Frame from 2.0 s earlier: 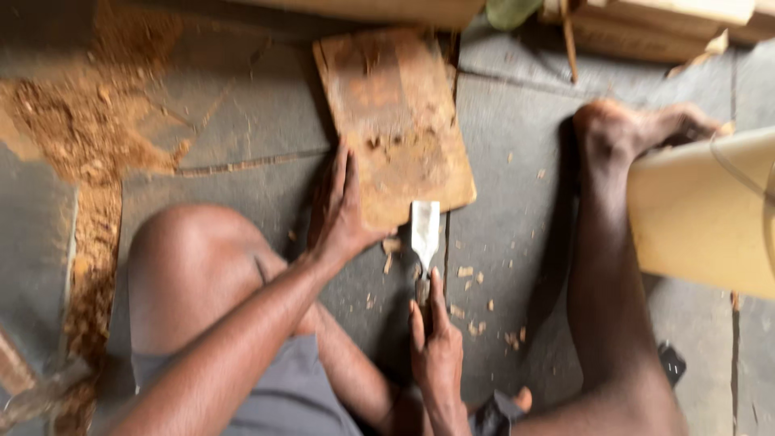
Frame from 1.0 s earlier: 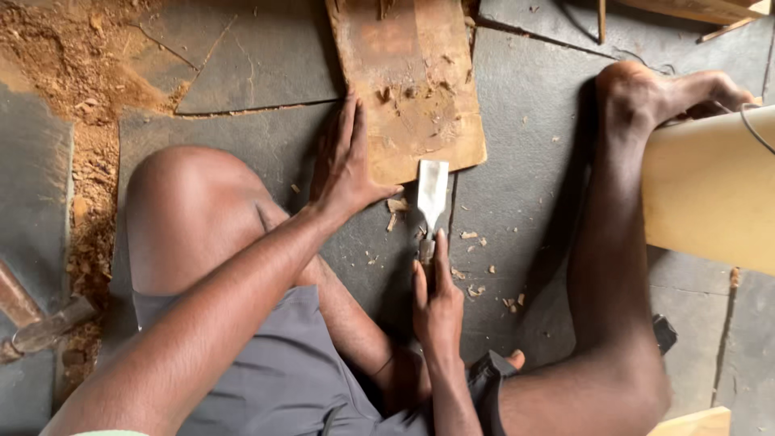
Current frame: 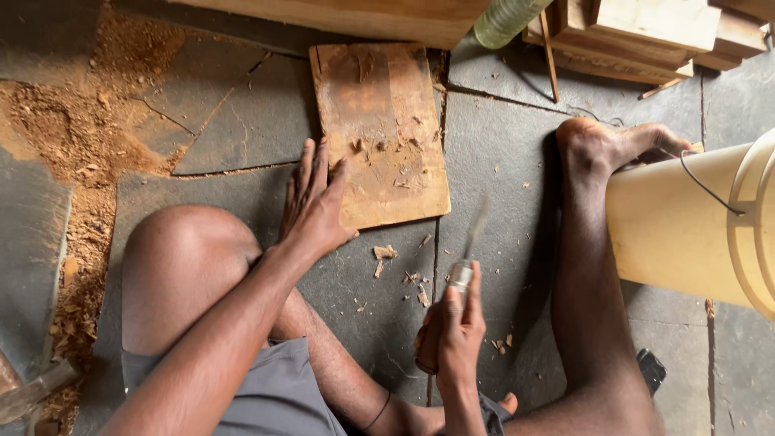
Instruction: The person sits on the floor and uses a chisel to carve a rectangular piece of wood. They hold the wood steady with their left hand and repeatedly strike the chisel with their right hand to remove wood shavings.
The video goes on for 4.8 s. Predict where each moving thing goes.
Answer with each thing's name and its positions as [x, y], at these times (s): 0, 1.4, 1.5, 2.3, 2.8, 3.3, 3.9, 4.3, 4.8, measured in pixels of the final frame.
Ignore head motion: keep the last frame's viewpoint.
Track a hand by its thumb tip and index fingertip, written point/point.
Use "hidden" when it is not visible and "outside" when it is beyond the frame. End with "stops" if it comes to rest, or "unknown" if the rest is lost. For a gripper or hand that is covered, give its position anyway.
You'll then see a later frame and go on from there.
wide chisel with wooden handle: [461, 274] [536, 296] [537, 295] [506, 281] [453, 269] [443, 275] [432, 252] [440, 250] [485, 273]
rectangular worn wooden board: [380, 134] [389, 137] [386, 133] [385, 135] [387, 137] [390, 138] [384, 141] [384, 140] [372, 149]
left hand: [359, 235]/[339, 151] [424, 259]/[457, 222] [413, 255]/[448, 226] [406, 190]/[403, 171] [388, 160]/[384, 180] [381, 152]/[367, 115] [377, 148]/[366, 110] [377, 152]/[368, 110] [361, 175]/[359, 125]
right hand: [449, 294]/[476, 265] [524, 307]/[555, 290] [523, 306]/[555, 288] [487, 300]/[526, 274] [447, 300]/[465, 258] [438, 309]/[456, 268] [429, 281]/[447, 244] [435, 283]/[452, 245] [483, 307]/[494, 258]

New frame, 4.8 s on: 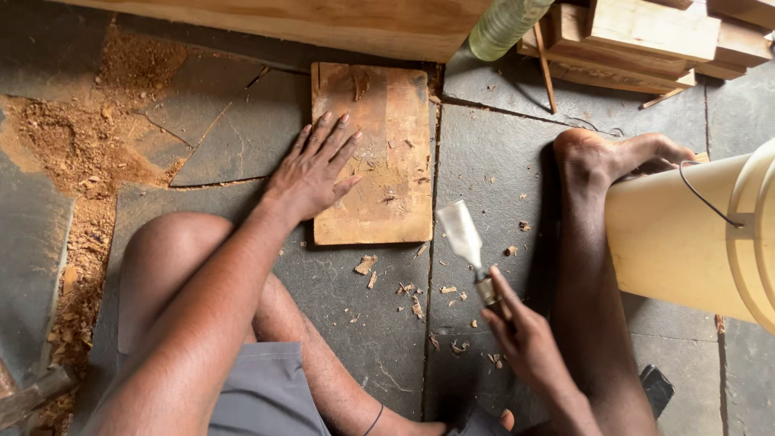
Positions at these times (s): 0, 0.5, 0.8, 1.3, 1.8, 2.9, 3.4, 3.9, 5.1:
wide chisel with wooden handle: [481, 277] [460, 281] [445, 295] [454, 292] [445, 278] [459, 266] [461, 262] [449, 267] [455, 262]
left hand: [360, 179]/[359, 129] [366, 146]/[329, 115] [370, 150]/[345, 113] stops
right hand: [479, 312]/[490, 263] [469, 315]/[471, 269] [455, 331]/[456, 284] [457, 318]/[459, 275] [452, 313]/[456, 270] [468, 301]/[465, 261] [472, 292]/[467, 249] [454, 300]/[457, 258] [464, 292]/[456, 250]

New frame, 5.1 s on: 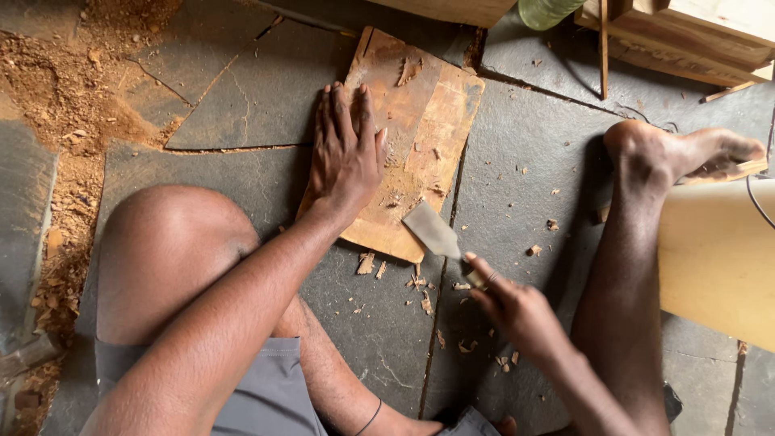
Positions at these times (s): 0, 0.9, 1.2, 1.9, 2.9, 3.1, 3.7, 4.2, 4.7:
wide chisel with wooden handle: [467, 265] [461, 288] [451, 275] [456, 273] [439, 274] [441, 273] [486, 270] [455, 257] [427, 224]
rectangular worn wooden board: [394, 143] [392, 150] [392, 146] [392, 145] [391, 136] [392, 136] [369, 139] [363, 140] [365, 101]
left hand: [382, 132]/[359, 86] [381, 132]/[358, 88] [382, 132]/[358, 87] [381, 131]/[357, 88] [378, 127]/[350, 85] [377, 124]/[351, 83] [355, 132]/[314, 92] [343, 101]/[299, 68] [330, 42]/[296, 27]
right hand: [474, 298]/[469, 252] [465, 322]/[471, 277] [454, 306]/[461, 260] [460, 305]/[463, 260] [437, 304]/[452, 261] [438, 298]/[453, 255] [469, 296]/[499, 250] [427, 280]/[440, 260] [396, 225]/[426, 206]

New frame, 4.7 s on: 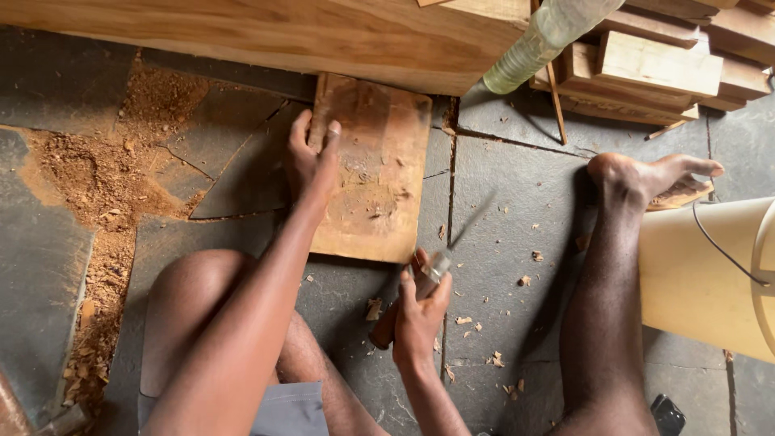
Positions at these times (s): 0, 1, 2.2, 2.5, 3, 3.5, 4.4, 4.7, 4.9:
wide chisel with wooden handle: [432, 270] [427, 304] [411, 300] [413, 295] [410, 291] [409, 298] [404, 288] [402, 292] [401, 298]
left hand: [336, 124]/[305, 112] [388, 208]/[381, 203] [368, 177]/[348, 139] [370, 181]/[351, 143] [369, 182]/[350, 144] [369, 178]/[347, 141] [366, 175]/[346, 138] [367, 186]/[348, 147] [368, 190]/[346, 151]
right hand: [406, 273]/[429, 253] [422, 340]/[439, 296] [408, 342]/[428, 303] [411, 340]/[429, 301] [408, 328]/[427, 291] [405, 340]/[425, 302] [402, 326]/[424, 290] [398, 329]/[420, 292] [394, 328]/[418, 291]

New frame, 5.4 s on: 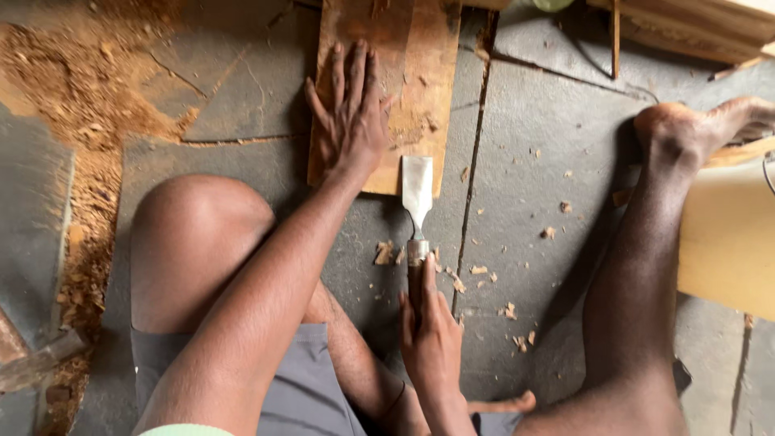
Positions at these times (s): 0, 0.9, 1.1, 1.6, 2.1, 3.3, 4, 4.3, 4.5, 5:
wide chisel with wooden handle: [418, 245] [414, 238] [416, 243] [419, 237] [426, 220] [579, 288] [605, 302] [580, 291] [544, 282] [412, 231]
rectangular worn wooden board: [385, 87] [385, 96] [384, 92] [389, 89] [394, 77] [426, 149] [436, 149] [419, 106] [403, 95] [394, 86]
left hand: [391, 101]/[368, 50] [391, 105]/[369, 57] [392, 104]/[367, 53] [392, 95]/[372, 46] [397, 92]/[381, 39] [432, 138]/[434, 86] [461, 265]/[475, 214] [379, 175]/[420, 145] [352, 156]/[374, 118] [340, 105]/[347, 107]
right hand: [408, 295]/[434, 252] [405, 286]/[426, 247] [407, 289]/[429, 250] [413, 291]/[434, 255] [415, 263]/[437, 227] [560, 325]/[586, 291] [585, 333]/[606, 300] [556, 326]/[585, 295] [511, 314]/[562, 287] [404, 272]/[431, 232]

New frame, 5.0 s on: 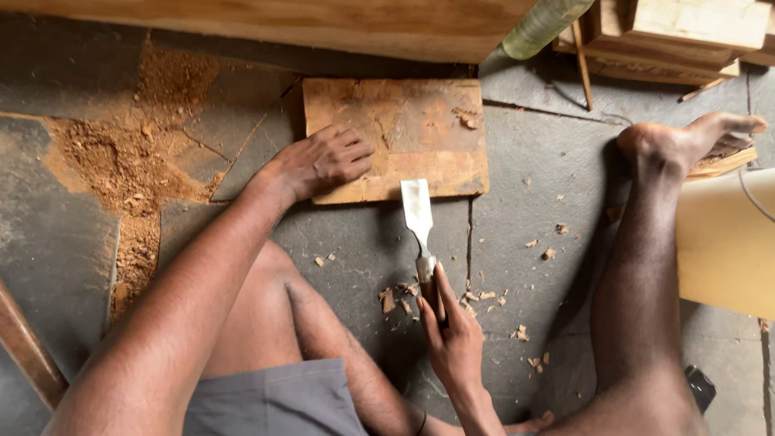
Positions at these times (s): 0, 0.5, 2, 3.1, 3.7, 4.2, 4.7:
wide chisel with wooden handle: [425, 262] [414, 252] [418, 247] [419, 238] [424, 246] [424, 242] [428, 234]
left hand: [351, 160]/[356, 161] [366, 115]/[367, 115] [404, 217]/[375, 120] [414, 201]/[370, 115] stops
right hand: [423, 300]/[443, 260] [410, 291]/[429, 254] [418, 290]/[434, 255] [420, 282]/[437, 246] [425, 296]/[440, 260] [426, 288]/[441, 255] [433, 277]/[447, 246]

